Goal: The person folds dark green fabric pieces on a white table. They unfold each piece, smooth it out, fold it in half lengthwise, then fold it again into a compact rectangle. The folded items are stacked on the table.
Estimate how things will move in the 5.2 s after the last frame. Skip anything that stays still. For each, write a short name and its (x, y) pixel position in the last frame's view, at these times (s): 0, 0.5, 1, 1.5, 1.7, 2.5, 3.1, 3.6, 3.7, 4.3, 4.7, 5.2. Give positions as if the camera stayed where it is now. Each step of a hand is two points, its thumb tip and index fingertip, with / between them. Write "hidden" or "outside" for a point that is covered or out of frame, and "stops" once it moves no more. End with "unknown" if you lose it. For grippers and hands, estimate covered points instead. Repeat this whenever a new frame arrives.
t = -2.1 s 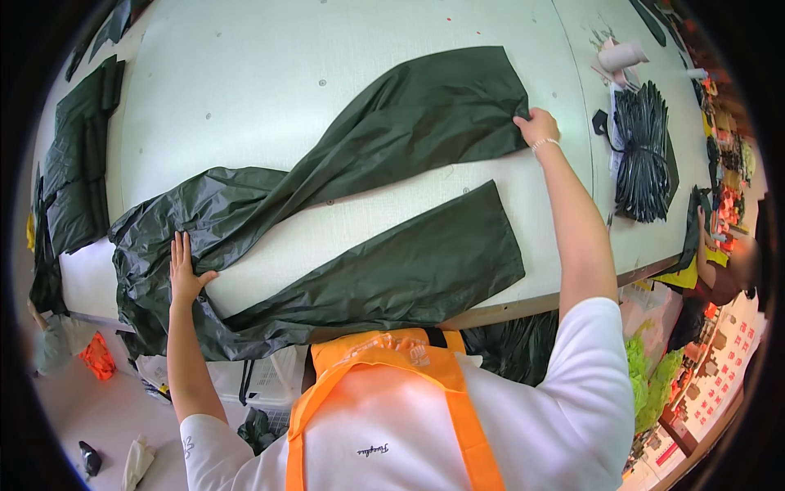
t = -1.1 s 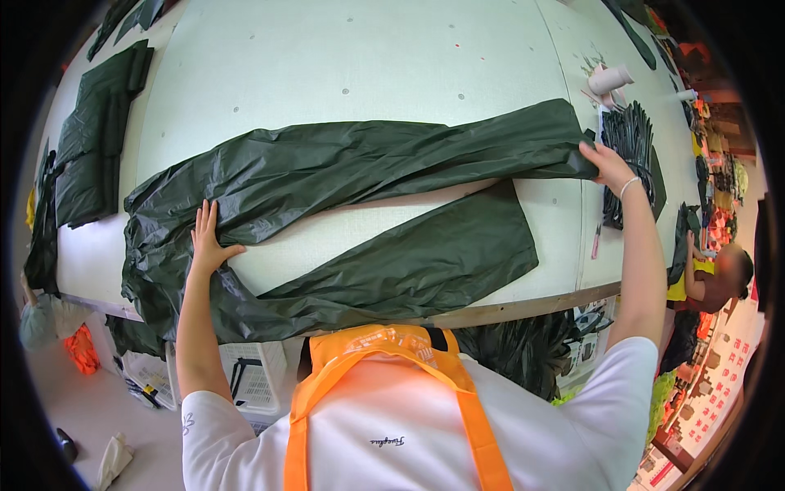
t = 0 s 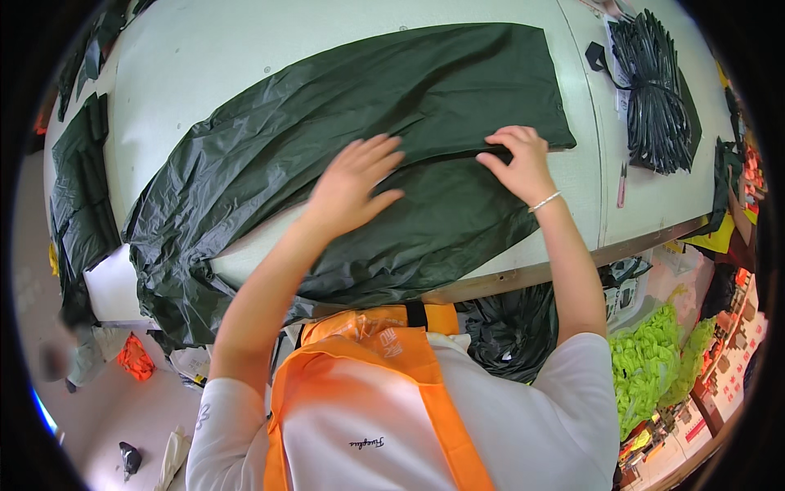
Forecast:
dark green rain pants: (325, 141) (333, 140) (331, 135) (274, 155) (274, 155) (288, 187) (282, 175) (353, 166) (348, 156) (333, 166) (334, 182) (375, 208)
left hand: (389, 192)/(392, 153) (458, 140)/(453, 140) (453, 140)/(451, 136) (242, 242)/(219, 233) (186, 276)/(172, 281) (165, 313)/(160, 323) (173, 319)/(181, 311) (147, 334)/(147, 321) (151, 331)/(151, 319) (149, 327)/(153, 320) (148, 336)/(152, 329) (113, 311)/(117, 302)
right hand: (489, 152)/(497, 143) (482, 130)/(484, 129) (501, 192)/(502, 195) (567, 159)/(579, 144) (459, 145)/(458, 111) (489, 186)/(498, 155) (557, 188)/(572, 182) (611, 164)/(603, 157) (561, 191)/(573, 184) (574, 198)/(567, 194) (595, 212)/(596, 198) (707, 102)/(704, 84)

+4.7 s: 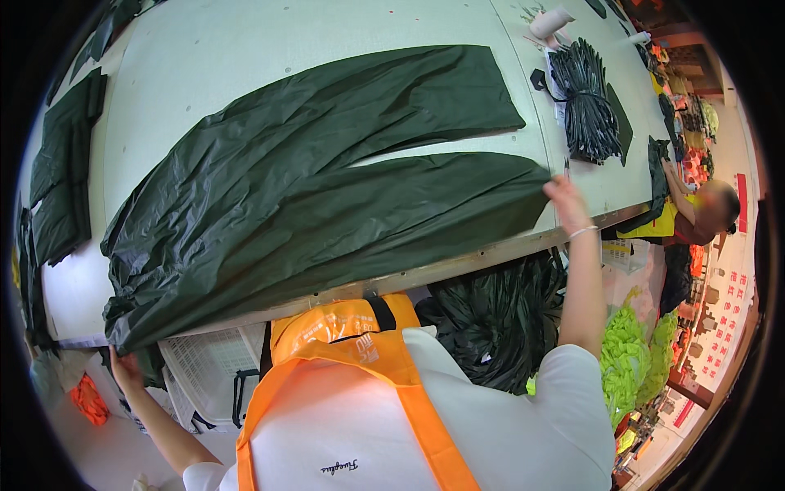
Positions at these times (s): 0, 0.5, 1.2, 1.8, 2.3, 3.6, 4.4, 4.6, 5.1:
dark green rain pants: (319, 190) (363, 200) (360, 130) (351, 132) (357, 136) (377, 125) (380, 121) stops
pink-handled thread snips: (567, 167) (567, 167) (567, 167) (567, 167) (567, 167) (499, 176) (490, 161) stops
left hand: (109, 346)/(114, 339) (74, 311)/(79, 302) (203, 232)/(182, 209) (200, 236)/(188, 211) (195, 244)/(189, 211) (458, 156)/(454, 159) stops
right hand: (551, 189)/(550, 180) (621, 85)/(620, 76) (508, 103)/(513, 97) (469, 134)/(470, 134) (476, 145)/(477, 146) (486, 184)/(494, 175) (475, 171)/(483, 165) stops

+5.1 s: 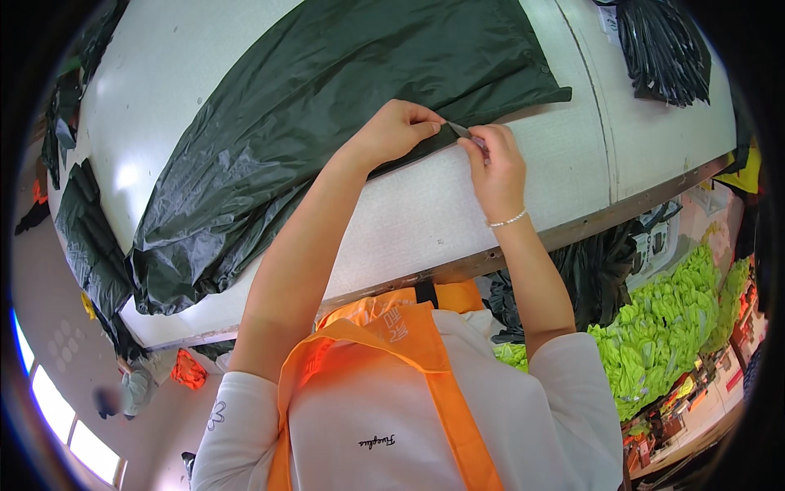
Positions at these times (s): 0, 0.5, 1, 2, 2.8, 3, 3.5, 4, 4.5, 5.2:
dark green rain pants: (313, 117) (302, 129) (237, 194) (283, 179) (207, 245) (204, 240) (191, 261) (200, 248) (200, 263) (251, 214)
pink-handled thread snips: (470, 137) hidden hidden hidden (629, 130) stops
left hand: (437, 127)/(438, 126) (420, 222)/(438, 204) (219, 271)/(201, 272) (226, 283)/(214, 275) (145, 290)/(143, 295) (152, 265)/(153, 265) (133, 298)/(139, 288) (131, 285)/(139, 273) (156, 279)/(140, 276) (234, 276)/(218, 256)
right hand: (468, 138)/(479, 131) (603, 81)/(613, 73) outside (593, 105)/(608, 98) (260, 95)/(263, 79) (200, 168)/(208, 154) (208, 172)/(205, 163) (248, 303)/(228, 290) (188, 235)/(176, 225) (213, 175)/(220, 163)

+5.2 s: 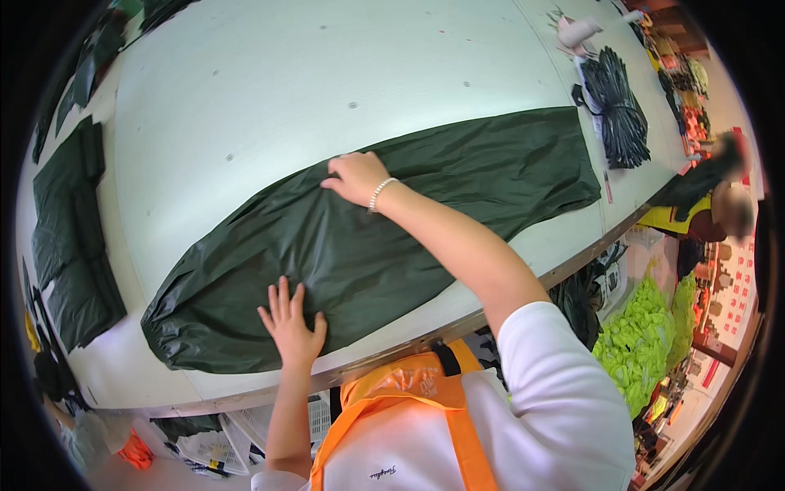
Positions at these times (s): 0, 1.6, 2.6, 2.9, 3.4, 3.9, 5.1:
dark green rain pants: (374, 239) (421, 215) (367, 214) (356, 246) (352, 289) (311, 327) (415, 274)
left hand: (317, 315)/(301, 288) (282, 352)/(258, 321) (230, 322)/(235, 304) (254, 361)/(257, 348) (246, 331)/(237, 331) (240, 365)/(221, 350) (304, 329)/(271, 306)
right hand: (323, 191)/(333, 181) (566, 230)/(557, 210) (473, 222)/(458, 204) (538, 217)/(529, 208) (548, 206)/(555, 183) (312, 338)/(283, 316) (486, 268)/(485, 241)

